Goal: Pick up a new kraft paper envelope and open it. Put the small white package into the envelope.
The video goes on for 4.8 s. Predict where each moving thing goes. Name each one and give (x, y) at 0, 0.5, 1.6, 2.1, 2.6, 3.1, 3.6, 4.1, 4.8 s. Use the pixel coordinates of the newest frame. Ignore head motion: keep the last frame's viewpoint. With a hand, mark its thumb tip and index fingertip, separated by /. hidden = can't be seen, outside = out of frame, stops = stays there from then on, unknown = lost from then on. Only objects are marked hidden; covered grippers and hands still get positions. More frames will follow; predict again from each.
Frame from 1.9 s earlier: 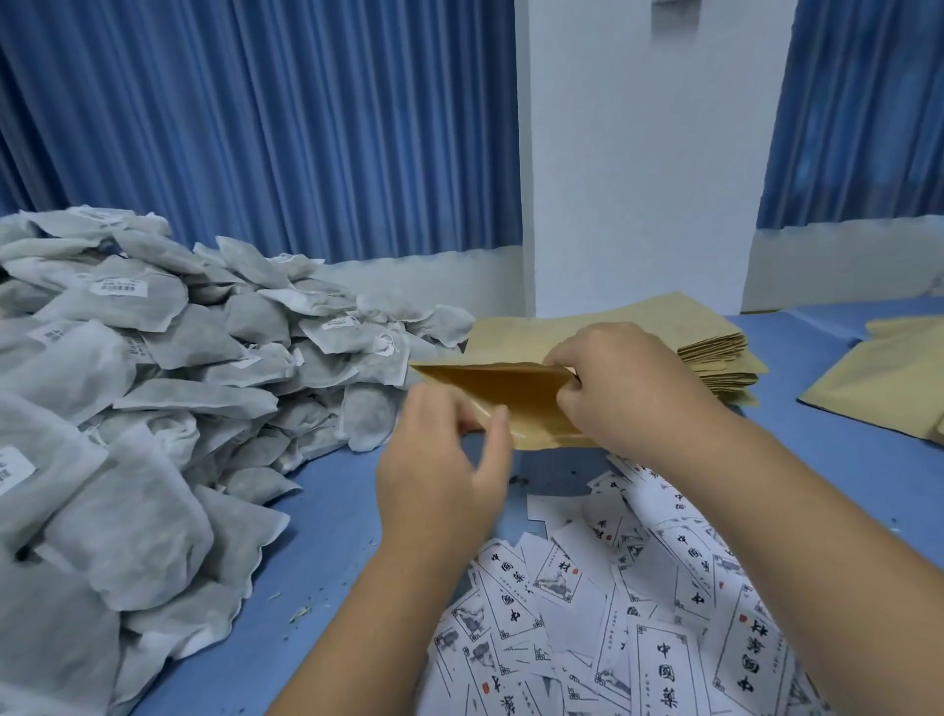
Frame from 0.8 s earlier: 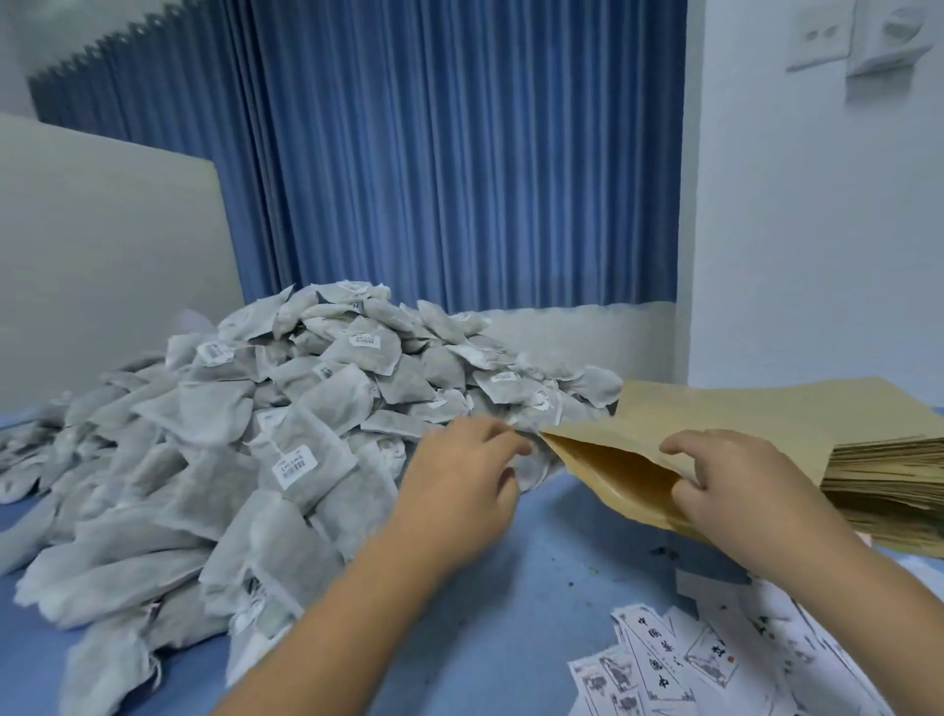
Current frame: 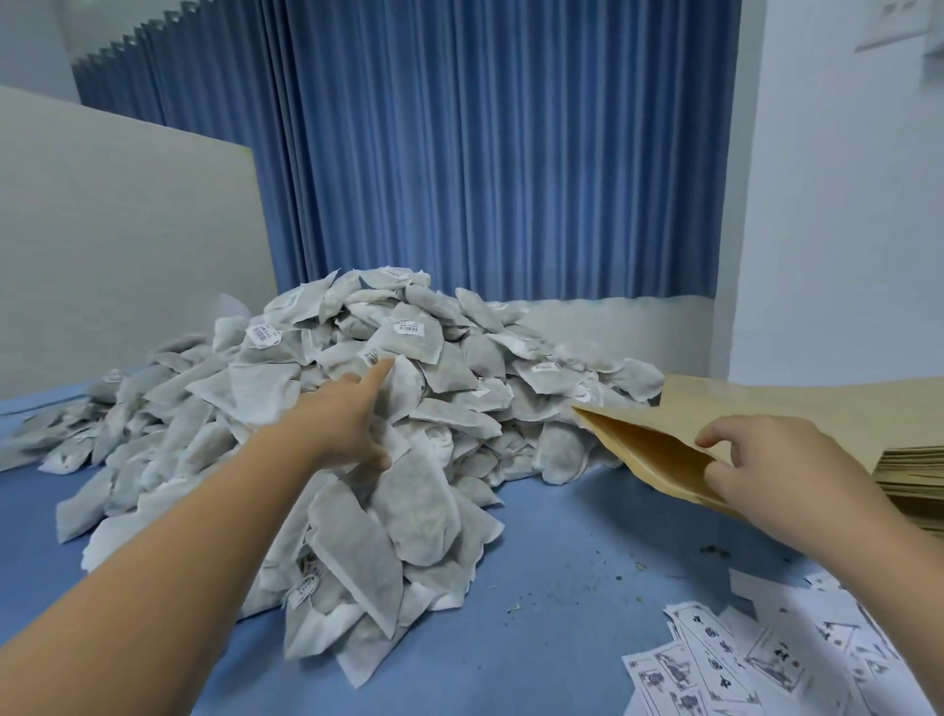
kraft paper envelope: (686, 450) (680, 450) (699, 443) (749, 450) (749, 454) (733, 446) (715, 456) (724, 454) (676, 473)
small white sachet: (398, 387) (394, 398) (619, 383) (720, 422) (748, 486) (773, 474) (758, 486) (730, 483) (670, 505)
small white sachet: (354, 549) (354, 549) (354, 549) (354, 549) (354, 549) (354, 549) (354, 549) (354, 549) (348, 574)
left hand: (391, 466)/(388, 351) (365, 464)/(378, 394) (562, 413)/(580, 341) (643, 414)/(683, 371) (668, 467)/(707, 440) (733, 513)/(766, 423) (693, 490)/(713, 456) (666, 497)/(699, 478) (461, 514)/(380, 495)
right hand: (713, 457)/(686, 436) (708, 462)/(679, 441) (729, 448)/(703, 440) (734, 439)/(732, 454) (759, 437)/(740, 444) (781, 432)/(755, 440) (760, 443)/(742, 457) (762, 445)/(738, 452) (694, 466)/(676, 456)

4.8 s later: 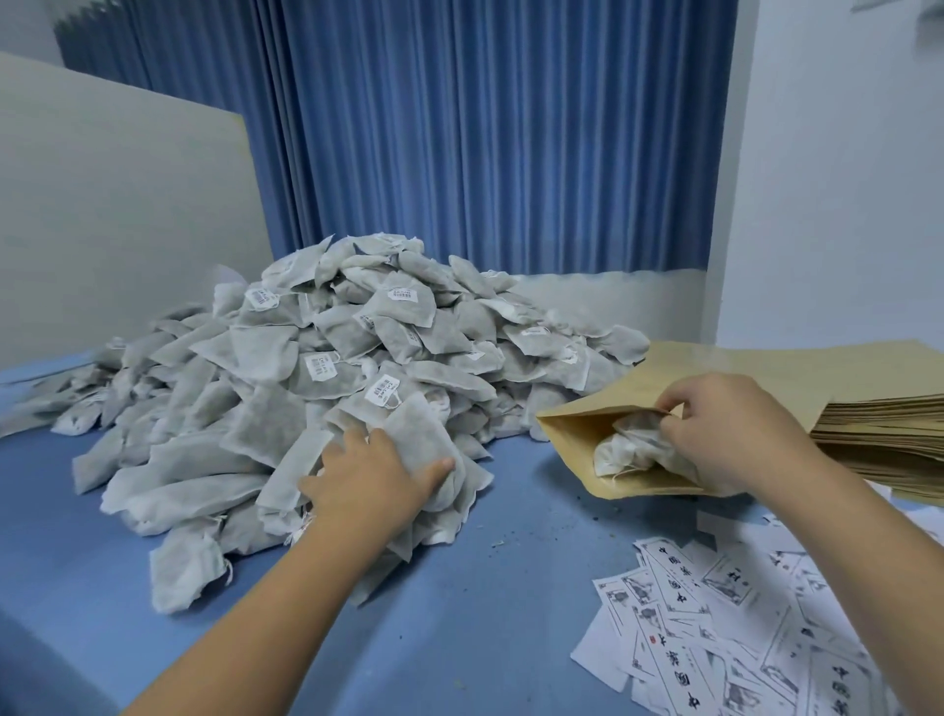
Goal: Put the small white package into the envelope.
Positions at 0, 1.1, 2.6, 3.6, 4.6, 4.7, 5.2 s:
kraft paper envelope: (649, 421) (677, 415) (679, 409) (727, 368) (699, 402) (683, 403) (683, 405)
small white sachet: (642, 447) (665, 441) (700, 435) hidden hidden hidden hidden
small white sachet: (347, 509) (561, 439) (650, 472) (678, 454) (718, 426) (703, 422) (700, 427)
small white sachet: (425, 443) (425, 443) (425, 443) (425, 443) (425, 443) (452, 452) (575, 493)
left hand: (451, 459)/(376, 444) (573, 452)/(547, 423) (629, 483)/(623, 422) (650, 415)/(644, 432) (658, 424)/(666, 399) (598, 454)/(589, 431) (573, 504)/(573, 491)
right hand: (665, 413)/(650, 406) (691, 407)/(675, 407) (704, 400)/(686, 408) (701, 385)/(697, 408) (733, 362)/(702, 366) (728, 373)/(693, 363) (731, 384)/(697, 378)

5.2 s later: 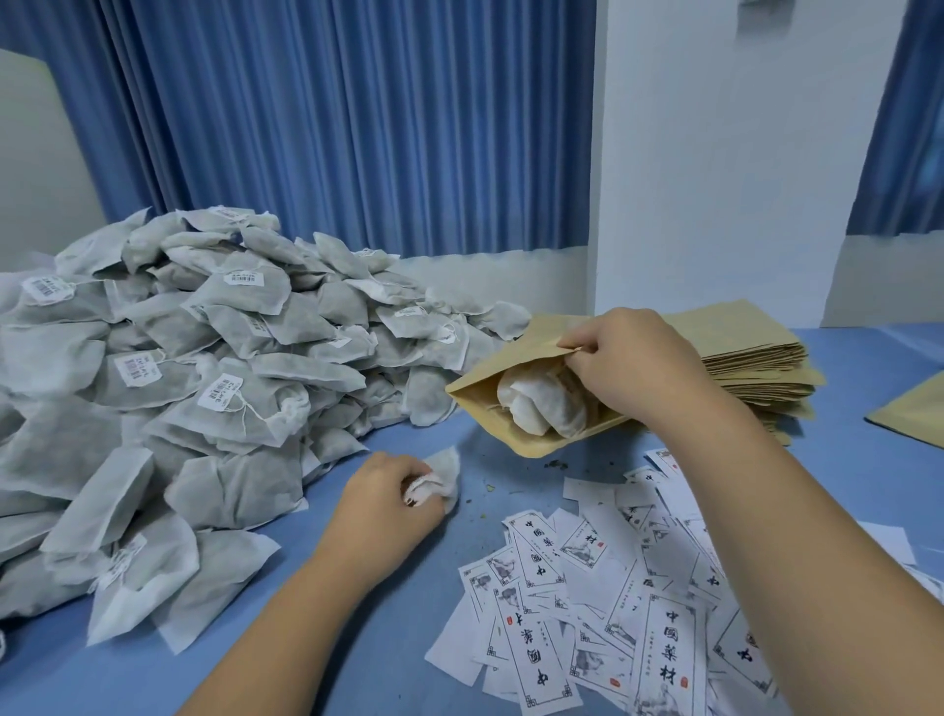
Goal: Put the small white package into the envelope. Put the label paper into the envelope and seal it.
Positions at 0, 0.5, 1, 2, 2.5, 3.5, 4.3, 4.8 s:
kraft paper envelope: (538, 376) (538, 365) (577, 347) (571, 351) (609, 362) (618, 345) (605, 381) (593, 369)
small white sachet: (434, 480) (555, 410) (590, 408) (579, 423) (587, 402) hidden (593, 371) (601, 372)
printed white paper label: hidden hidden hidden hidden hidden hidden (625, 522) (634, 413)
left hand: (438, 490)/(438, 476) (515, 450)/(536, 427) (604, 423)/(572, 417) (547, 388)/(558, 354) (561, 379)/(579, 353) (562, 337)/(584, 306) (559, 361)/(580, 342) (570, 358)/(586, 334)
right hand: (579, 351)/(550, 348) (582, 347)/(550, 357) (600, 341)/(575, 343) (584, 350)/(587, 332) (615, 444)/(598, 417) (616, 371)/(563, 361) (615, 500)/(583, 500) (678, 430)/(656, 422)

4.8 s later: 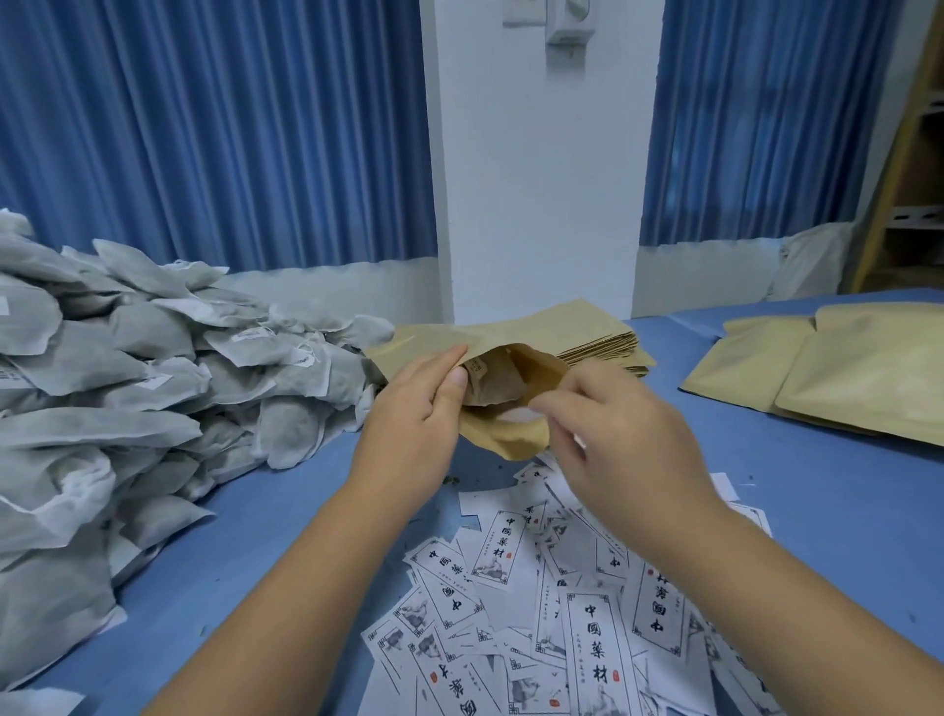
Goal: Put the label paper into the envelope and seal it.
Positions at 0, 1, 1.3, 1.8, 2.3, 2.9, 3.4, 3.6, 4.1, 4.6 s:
kraft paper envelope: (479, 376) (478, 363) (475, 357) (479, 356) (472, 354) (465, 363) (458, 377) (414, 465) (404, 601) (402, 585)
small white sachet: (494, 379) hidden hidden hidden hidden hidden (435, 366) (400, 440) hidden hidden
left hand: (455, 368)/(467, 342) (460, 361)/(476, 340) (468, 363)/(483, 337) (459, 355)/(479, 338) (456, 354)/(477, 339) (431, 347)/(462, 330) (362, 358)/(423, 339) (286, 474)/(338, 423) outside/(313, 656) outside/(430, 671)
right hand: (569, 427)/(550, 422) (508, 412)/(505, 411) (478, 396)/(488, 405) (502, 397)/(489, 410) (490, 381)/(482, 397) (507, 400)/(468, 391) (526, 433)/(511, 382) (515, 460)/(510, 484) (506, 701)/(432, 656) (529, 692)/(506, 689)

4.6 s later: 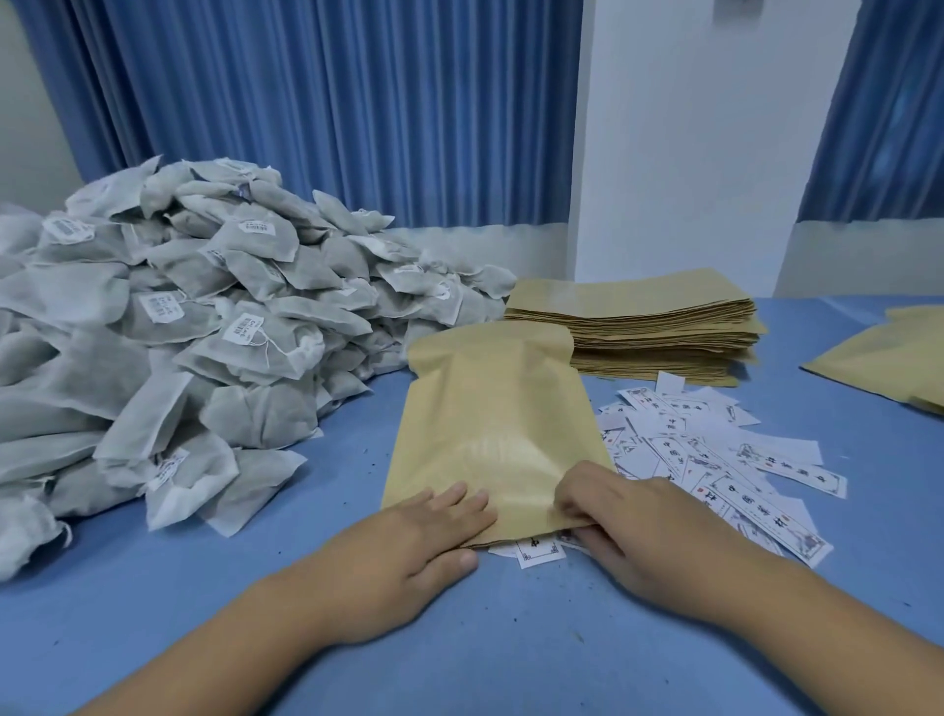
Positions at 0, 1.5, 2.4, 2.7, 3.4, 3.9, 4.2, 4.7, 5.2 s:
kraft paper envelope: (494, 435) (496, 440) (510, 431) (512, 429) (505, 428) (498, 423) (512, 435) (692, 382) outside
left hand: (475, 547)/(506, 497) (388, 479)/(384, 486) (474, 519)/(476, 507) (497, 510)/(501, 505) (529, 497)/(519, 501) (397, 453)/(370, 412) (405, 452)/(429, 446) (595, 416)/(605, 408) (907, 338)/(907, 343)
right hand: (572, 526)/(555, 512) (621, 493)/(606, 482) (594, 497)/(594, 506) (592, 478)/(592, 494) (565, 527)/(573, 504) (611, 490)/(553, 456) (624, 509)/(559, 472) (932, 518)/(817, 459) outside

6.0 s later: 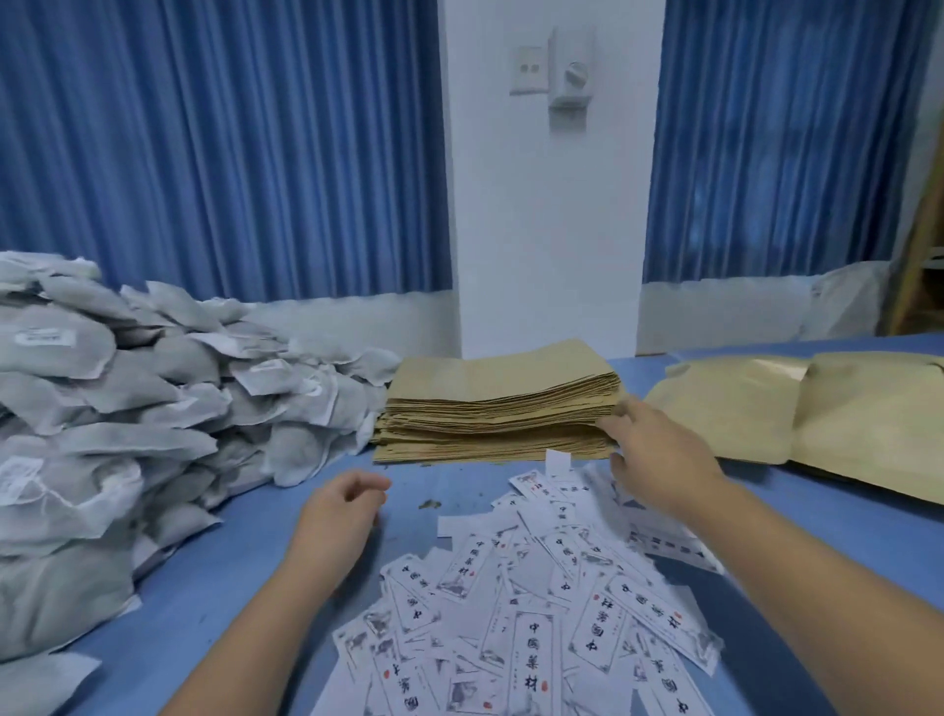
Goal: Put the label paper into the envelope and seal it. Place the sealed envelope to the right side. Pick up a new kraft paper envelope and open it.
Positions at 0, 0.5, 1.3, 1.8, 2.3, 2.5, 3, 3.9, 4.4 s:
kraft paper envelope: (501, 372) (501, 372) (460, 372) (423, 440) (396, 414) (392, 408) (409, 406) (408, 407) (423, 405)
left hand: (372, 497)/(388, 491) (345, 507)/(358, 499) (340, 468)/(361, 459) (459, 460)/(466, 467) (377, 455)/(403, 446) (374, 435)/(407, 446) (391, 443)/(412, 443) (371, 468)/(381, 448) (364, 473)/(376, 450)
right hand: (614, 444)/(602, 428) (524, 427)/(530, 353) (531, 385)/(526, 395) (383, 395)/(377, 407) (357, 487)/(354, 479) (370, 475)/(350, 466) (389, 462)/(373, 449) (364, 447)/(383, 463) (362, 444)/(367, 457)

